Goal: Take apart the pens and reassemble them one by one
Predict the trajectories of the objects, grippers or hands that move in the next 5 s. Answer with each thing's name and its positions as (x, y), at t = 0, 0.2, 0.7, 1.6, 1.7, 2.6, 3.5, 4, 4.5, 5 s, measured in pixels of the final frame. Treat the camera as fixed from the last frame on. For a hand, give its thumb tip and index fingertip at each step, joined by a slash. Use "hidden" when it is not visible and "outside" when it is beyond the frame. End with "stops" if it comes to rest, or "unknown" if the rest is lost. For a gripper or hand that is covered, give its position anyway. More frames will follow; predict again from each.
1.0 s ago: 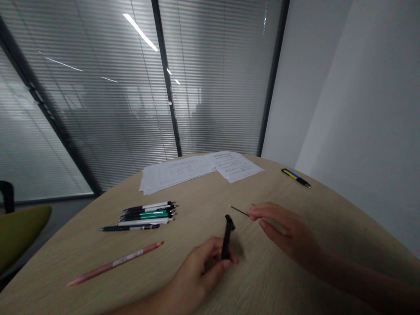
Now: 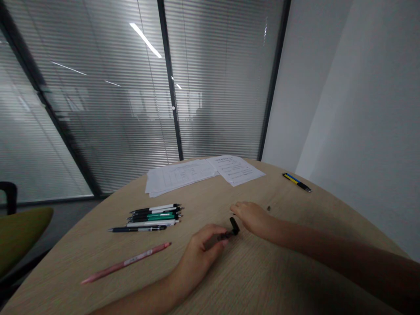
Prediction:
black pen barrel: (226, 235) (229, 241) (230, 235) (232, 232) (230, 227) (233, 232) (239, 244) (238, 244) (238, 244) (225, 224)
thin ink refill: (241, 212) (239, 211) (279, 216) hidden hidden hidden hidden hidden hidden hidden
small pen spring: (259, 209) (259, 209) (259, 209) hidden hidden (254, 206) (263, 219) (258, 225) (257, 224) (229, 198)
left hand: (226, 243)/(231, 240) (227, 244)/(234, 242) (228, 246)/(233, 242) (229, 246)/(235, 245) (229, 244)/(234, 243) (232, 251)/(236, 250) (236, 261)/(237, 260) (234, 260)/(237, 259) (234, 258)/(237, 259) (228, 244)/(231, 241)
right hand: (241, 216)/(234, 218) (245, 216)/(234, 211) (288, 214)/(276, 222) (253, 228)/(234, 217) (255, 214)/(238, 200) (256, 204)/(250, 206) (276, 213)/(267, 222) (268, 219)/(260, 227) (264, 222)/(255, 223) (252, 208)/(242, 205)

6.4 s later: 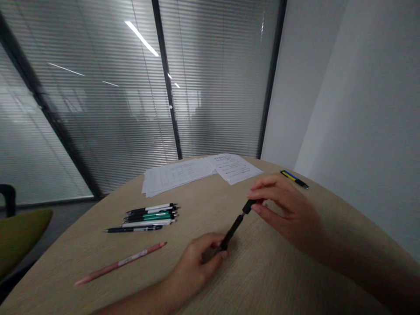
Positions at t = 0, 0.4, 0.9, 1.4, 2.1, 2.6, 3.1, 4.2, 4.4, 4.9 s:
black pen barrel: (229, 235) (230, 237) (229, 238) (230, 250) (217, 224) (228, 234) (229, 236) stops
black rubber grip sleeve: (249, 206) (248, 210) (253, 211) (249, 237) (222, 209) (240, 223) (242, 224) stops
silver pen tip cone: hidden hidden hidden hidden (267, 203) (257, 204) (256, 216) (258, 214) (257, 215) (254, 217)
left hand: (224, 253)/(228, 252) (224, 254)/(229, 251) (223, 255)/(229, 251) (228, 259)/(237, 254) (218, 237)/(224, 238) (223, 246)/(228, 250) (223, 248)/(230, 251) (221, 248)/(227, 252) (223, 248)/(230, 253) (221, 249)/(230, 249)
right hand: (256, 204)/(248, 201) (255, 210)/(244, 209) (257, 211)/(245, 209) (251, 244)/(240, 245) (270, 205)/(266, 207) (262, 203)/(255, 205) (259, 216)/(254, 219) (262, 214)/(257, 216) (260, 214)/(255, 218) (256, 218)/(254, 221)

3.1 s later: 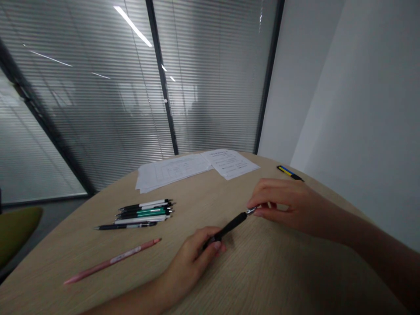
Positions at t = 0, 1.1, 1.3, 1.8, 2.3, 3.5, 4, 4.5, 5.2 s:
silver pen tip cone: (251, 211) (254, 209) (253, 210) (250, 212) (253, 220) (253, 214) (246, 209) (249, 219) (248, 218)
left hand: (218, 243)/(225, 246) (217, 244)/(223, 247) (218, 244)/(225, 248) (216, 244)/(226, 244) (212, 244)/(225, 233) (216, 242)/(226, 237) (213, 240)/(223, 233) (214, 244)/(225, 234) (214, 241)/(223, 231)
right hand: (255, 210)/(250, 214) (258, 209)/(252, 211) (256, 209)/(251, 213) (252, 213)/(249, 216) (248, 218)/(262, 226) (254, 217)/(252, 220) (249, 223)/(242, 216) (249, 215)/(256, 223) (248, 217)/(256, 224)

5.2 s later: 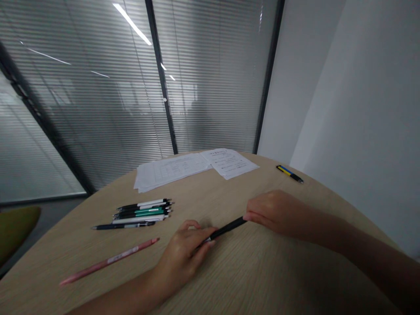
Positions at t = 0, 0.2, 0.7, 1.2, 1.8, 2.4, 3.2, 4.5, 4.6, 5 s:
black pen barrel: (220, 233) (220, 227) (220, 231) (249, 267) (245, 199) (261, 193) (267, 192) (262, 196) (260, 193) (280, 177)
black rubber grip sleeve: (236, 223) (235, 217) (237, 224) (266, 272) (252, 214) (266, 211) (266, 212) (271, 211) (268, 207) hidden
silver pen tip cone: (246, 218) (245, 211) (246, 219) (280, 275) (258, 226) (269, 223) (266, 224) (277, 222) (274, 217) hidden
left hand: (212, 241)/(221, 231) (210, 238)/(219, 233) (209, 240)/(220, 231) (209, 264)/(228, 254) (212, 244)/(213, 210) (213, 258)/(222, 228) (213, 257)/(222, 227) unknown
right hand: (247, 217)/(254, 224) (247, 217)/(241, 213) (248, 220)/(253, 228) (236, 266)/(252, 276) (240, 194)/(231, 185) (254, 167)/(254, 178) (268, 156)/(274, 183) (254, 178)/(252, 182) (256, 183)/(252, 181) (278, 177)/(274, 174)

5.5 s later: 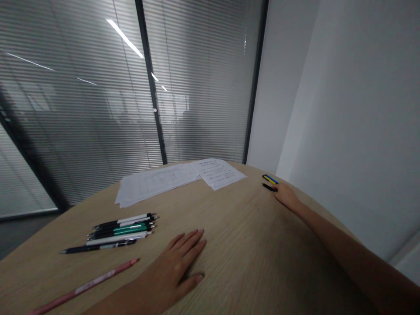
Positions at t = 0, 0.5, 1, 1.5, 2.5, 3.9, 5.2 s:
black pen barrel: (271, 189) (267, 185) (263, 180) (264, 179) (272, 185) stops
right hand: (275, 192)/(269, 190) (268, 187)/(270, 183) (268, 183)/(269, 179) stops

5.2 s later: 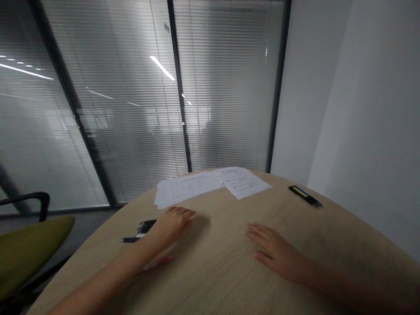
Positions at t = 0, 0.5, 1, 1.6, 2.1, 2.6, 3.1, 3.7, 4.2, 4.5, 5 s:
white pen with black grip: hidden hidden hidden (189, 202) (223, 251) (238, 240) (237, 246) (238, 243) (239, 245) (239, 243) (236, 237)

